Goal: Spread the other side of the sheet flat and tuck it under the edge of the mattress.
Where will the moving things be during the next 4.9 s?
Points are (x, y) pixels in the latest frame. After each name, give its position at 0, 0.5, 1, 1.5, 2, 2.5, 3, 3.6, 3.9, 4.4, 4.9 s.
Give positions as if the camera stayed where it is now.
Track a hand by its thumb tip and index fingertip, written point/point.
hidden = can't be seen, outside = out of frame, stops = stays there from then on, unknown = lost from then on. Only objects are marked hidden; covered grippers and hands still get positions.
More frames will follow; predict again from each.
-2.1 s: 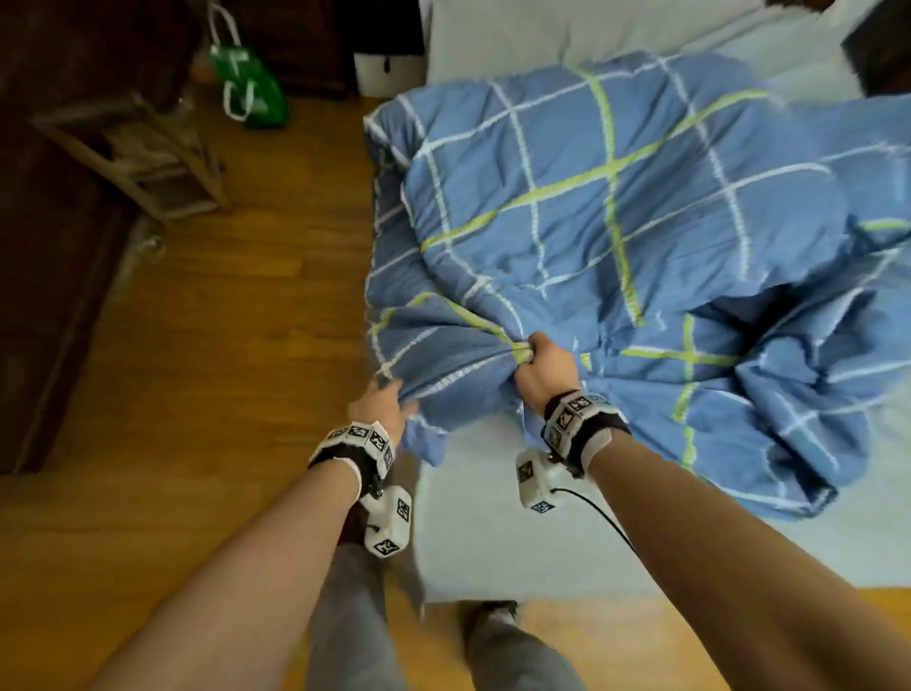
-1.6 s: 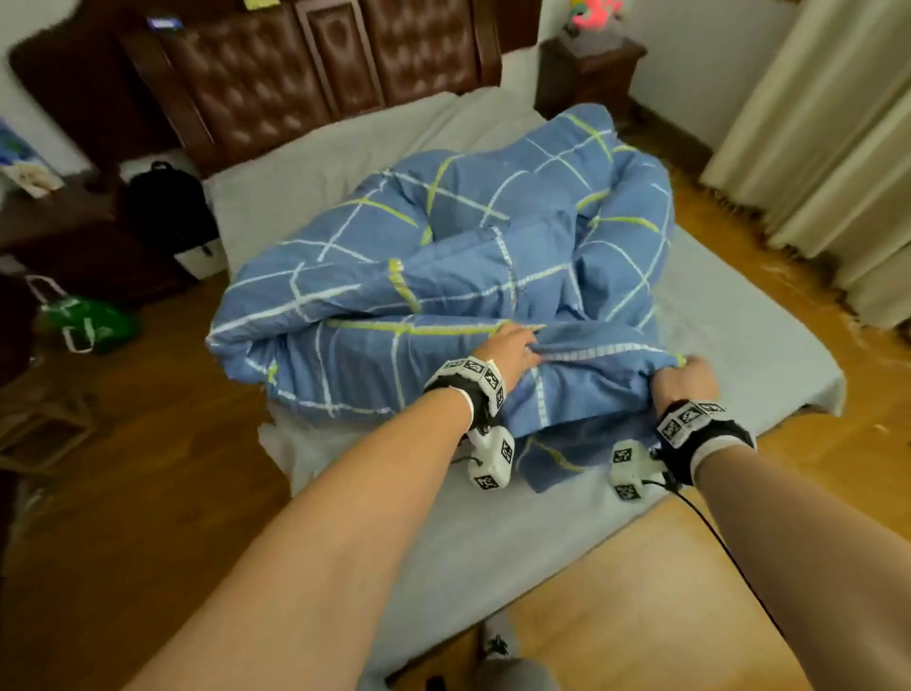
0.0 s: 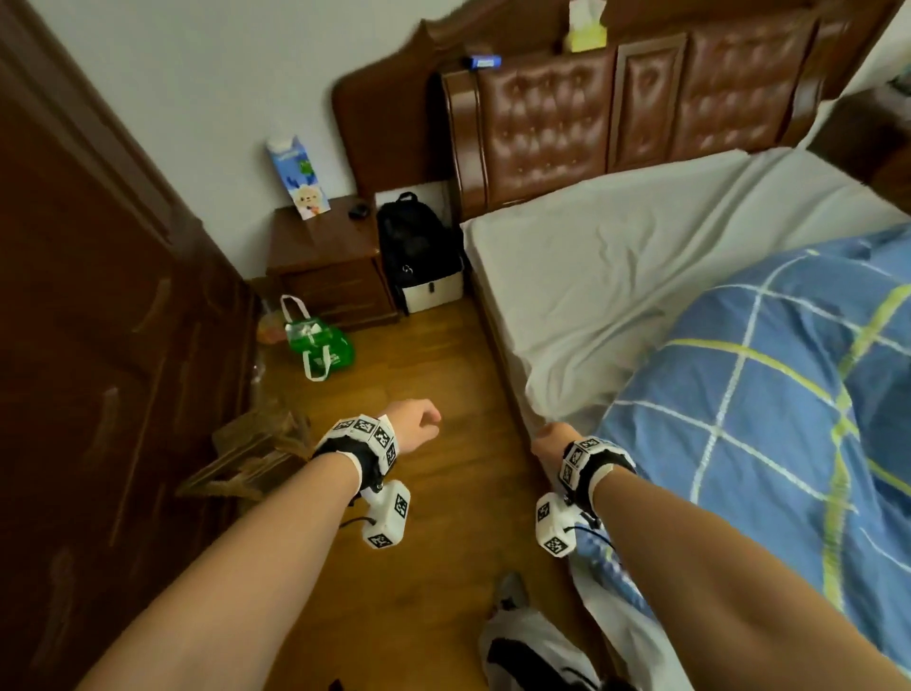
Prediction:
light gray bed sheet: (641, 249) (641, 249) (641, 249) (641, 249) (590, 282) (592, 281) (608, 285) (607, 296) (620, 295) (651, 250) (651, 250)
left hand: (437, 429)/(439, 419) (424, 218)/(426, 220) (444, 149)/(442, 155) (467, 197)/(459, 208) (455, 223)/(463, 223) (447, 225)/(450, 225) (476, 225)/(474, 232) (474, 231)/(471, 240) (464, 227)/(462, 232) (497, 131)/(502, 136) (547, 119)/(538, 130)
right hand: (537, 448)/(540, 448) (507, 242)/(510, 246) (490, 189)/(497, 200) (484, 213)/(495, 216) (478, 225)/(490, 216) (476, 218)/(487, 205) (483, 210)/(491, 219) (481, 216)/(491, 214) (485, 222)/(493, 217) (517, 141)/(530, 142) (556, 151)/(568, 155)

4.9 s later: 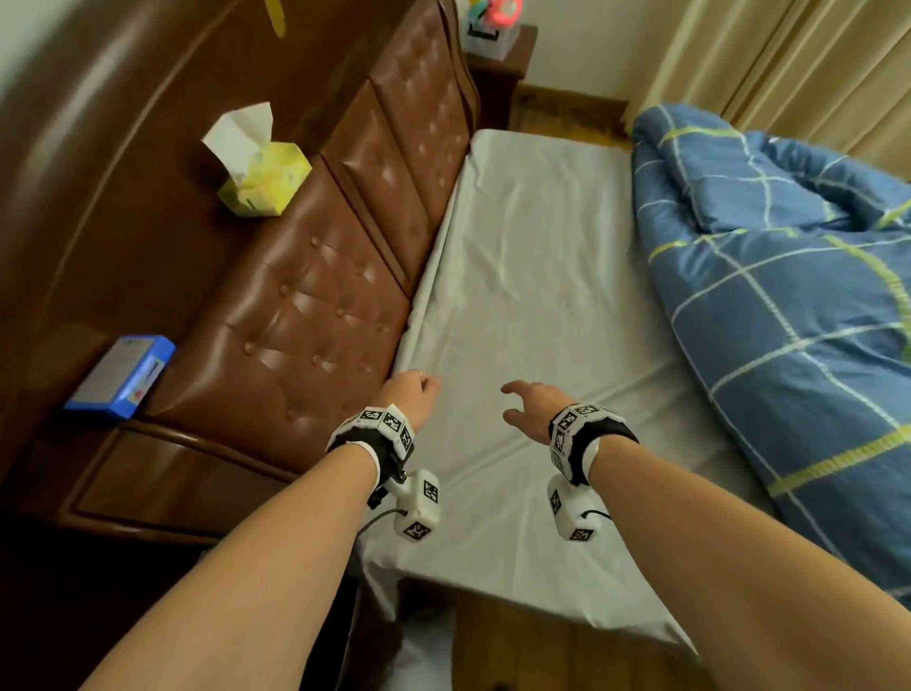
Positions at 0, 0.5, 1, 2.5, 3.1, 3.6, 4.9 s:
light gray bed sheet: (541, 342) (541, 342) (540, 315) (545, 265) (539, 270) (541, 348) (481, 495)
left hand: (434, 377)/(429, 401) (426, 370)/(407, 361) (428, 340)/(405, 352) (441, 251)/(433, 269) (444, 290)/(434, 276) (406, 392)/(393, 398) (373, 567)/(369, 561)
right hand: (507, 411)/(505, 388) (464, 375)/(462, 353) (459, 339)/(460, 320) (459, 315)/(468, 272) (459, 316)/(467, 270) (446, 394)/(448, 363) (433, 621)/(428, 617)

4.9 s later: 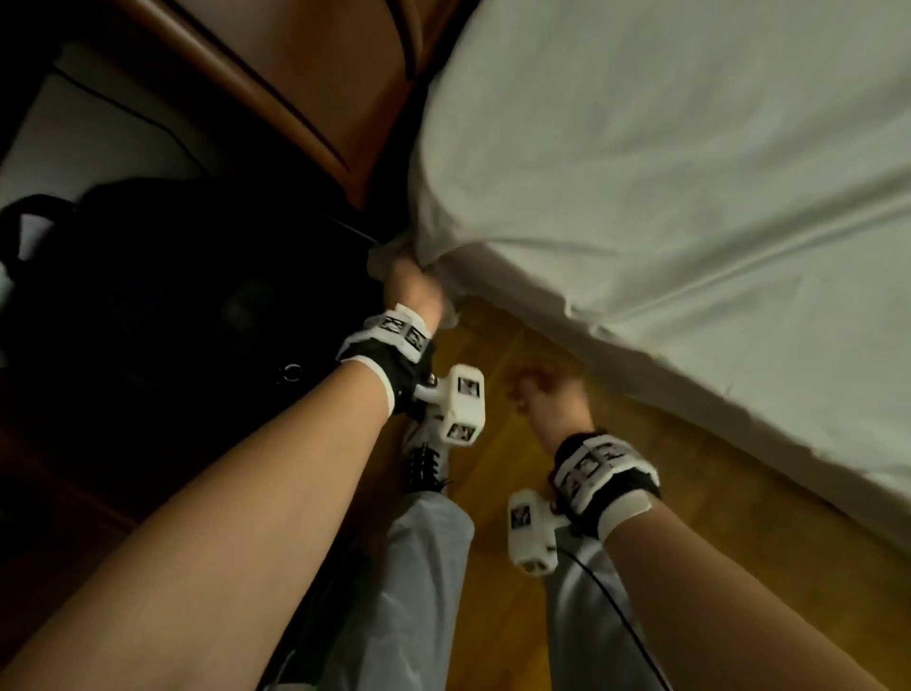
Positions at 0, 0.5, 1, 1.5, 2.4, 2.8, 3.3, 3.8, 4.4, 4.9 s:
light gray bed sheet: (683, 199) (629, 223) (663, 216) (645, 212) (649, 221) (637, 231) (653, 257) outside stops
left hand: (430, 264)/(423, 256) (412, 215)/(468, 225) (429, 228)/(470, 241) (499, 296)/(516, 280) (487, 277)/(520, 278) (495, 284)/(504, 285) (502, 308)/(518, 300) unknown
right hand: (515, 381)/(505, 371) (615, 376)/(595, 346) (597, 374)/(597, 338) (630, 348)/(616, 321) (638, 352)/(622, 315) (636, 338)/(617, 309) (624, 345)/(590, 340) unknown

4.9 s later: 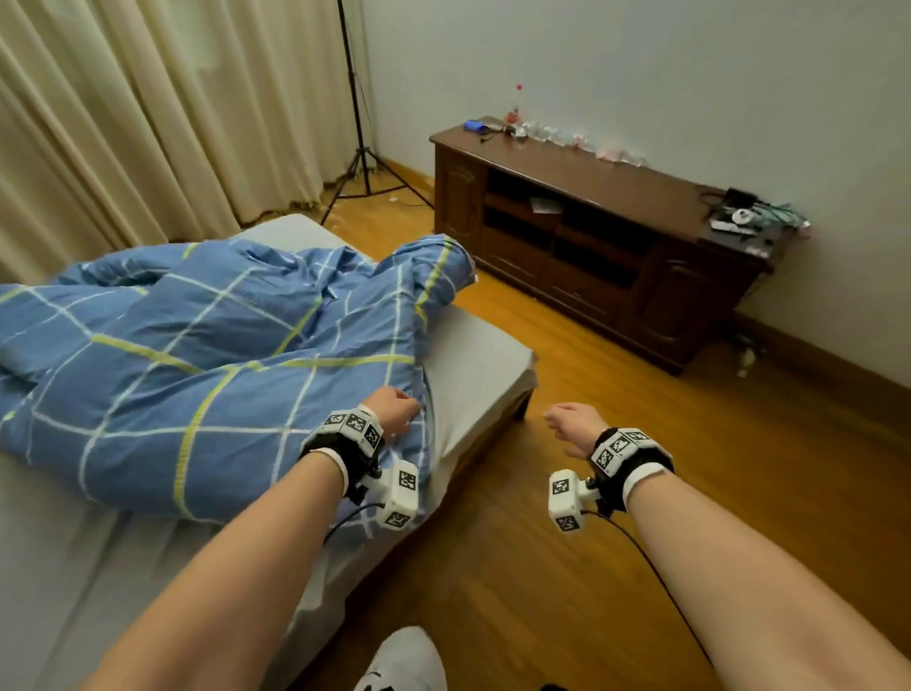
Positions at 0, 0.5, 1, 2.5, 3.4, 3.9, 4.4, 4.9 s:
light gray bed sheet: (128, 577) (128, 577) (128, 577) (490, 343) (477, 365) (477, 373) (483, 364) (488, 370)
left hand: (412, 412)/(413, 421) (515, 288)/(509, 295) (491, 230)/(485, 234) (541, 352)/(554, 349) (531, 375)/(529, 377) (542, 393)/(545, 398) (528, 378)/(526, 384) (521, 383)/(520, 384)
right hand: (542, 415)/(541, 412) (582, 294)/(580, 290) (523, 237)/(513, 236) (529, 329)/(540, 326) (521, 353)/(517, 357) (525, 358)/(516, 362) (509, 337)/(512, 348) (509, 346)/(513, 368)

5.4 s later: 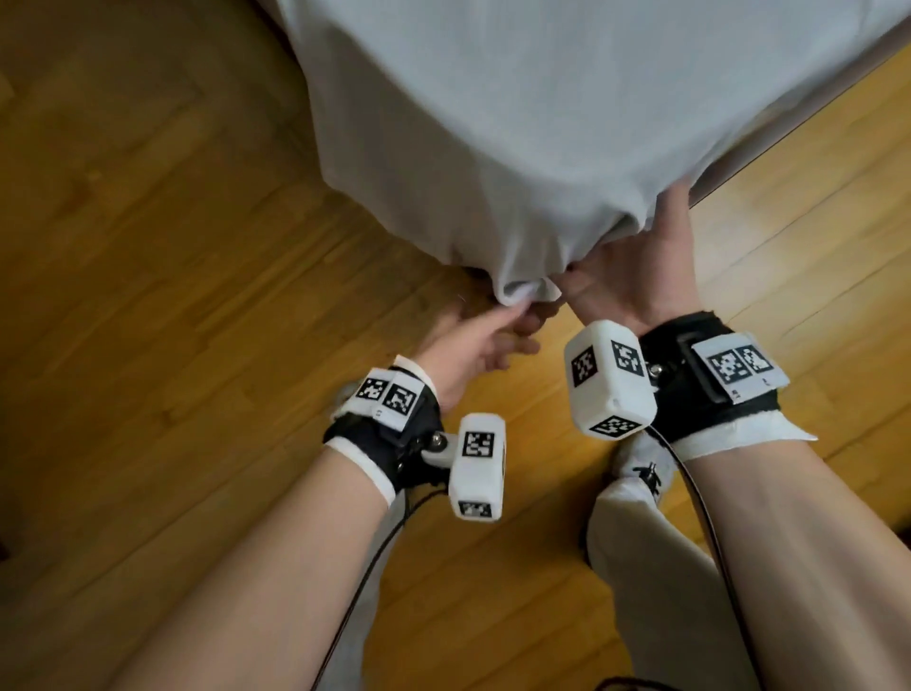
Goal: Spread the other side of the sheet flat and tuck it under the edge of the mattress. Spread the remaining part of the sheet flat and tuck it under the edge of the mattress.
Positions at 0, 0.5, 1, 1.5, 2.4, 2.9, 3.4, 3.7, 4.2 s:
light gray bed sheet: (548, 114) (549, 97) (536, 100) (556, 97) (556, 119) (551, 126) hidden hidden hidden
left hand: (524, 311)/(510, 307) (371, 197)/(452, 189) (349, 176)/(336, 165) (414, 223)/(415, 223) (442, 256)/(459, 250) (465, 288)/(467, 272) (430, 289)/(419, 272) unknown
right hand: (656, 161)/(559, 168) (655, 162)/(570, 163) (634, 171)/(573, 176) (627, 177)/(586, 187) (629, 211)/(589, 189) (581, 274)/(582, 250) (583, 278)/(598, 292) unknown

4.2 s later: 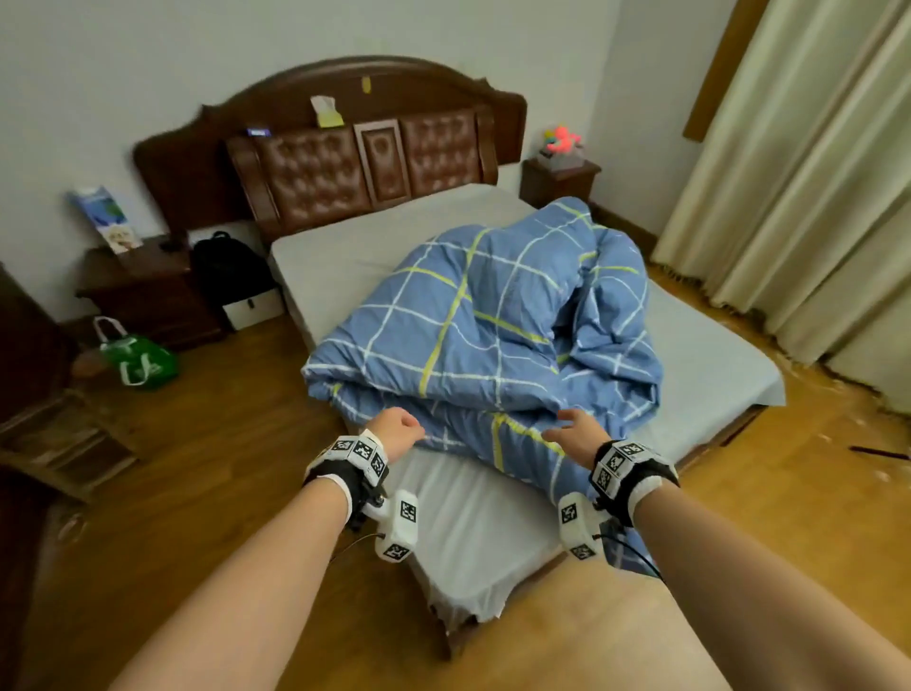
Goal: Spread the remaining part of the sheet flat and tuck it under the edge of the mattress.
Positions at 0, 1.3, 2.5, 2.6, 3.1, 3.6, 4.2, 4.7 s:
light gray bed sheet: (477, 513) (477, 513) (477, 513) (477, 513) (477, 513) (706, 350) stops
left hand: (424, 433)/(423, 435) (891, 337)/(884, 335) (840, 227)/(834, 230) (842, 224)/(835, 227) (846, 301)/(838, 315) (770, 367)/(773, 376) (801, 394)/(798, 406) (761, 377)/(755, 378)
right hand: (539, 438)/(557, 419) outside (868, 210)/(856, 213) (860, 210)/(848, 214) (809, 271)/(797, 276) (763, 351)/(765, 359) (785, 365)/(782, 369) (751, 356)/(749, 364)

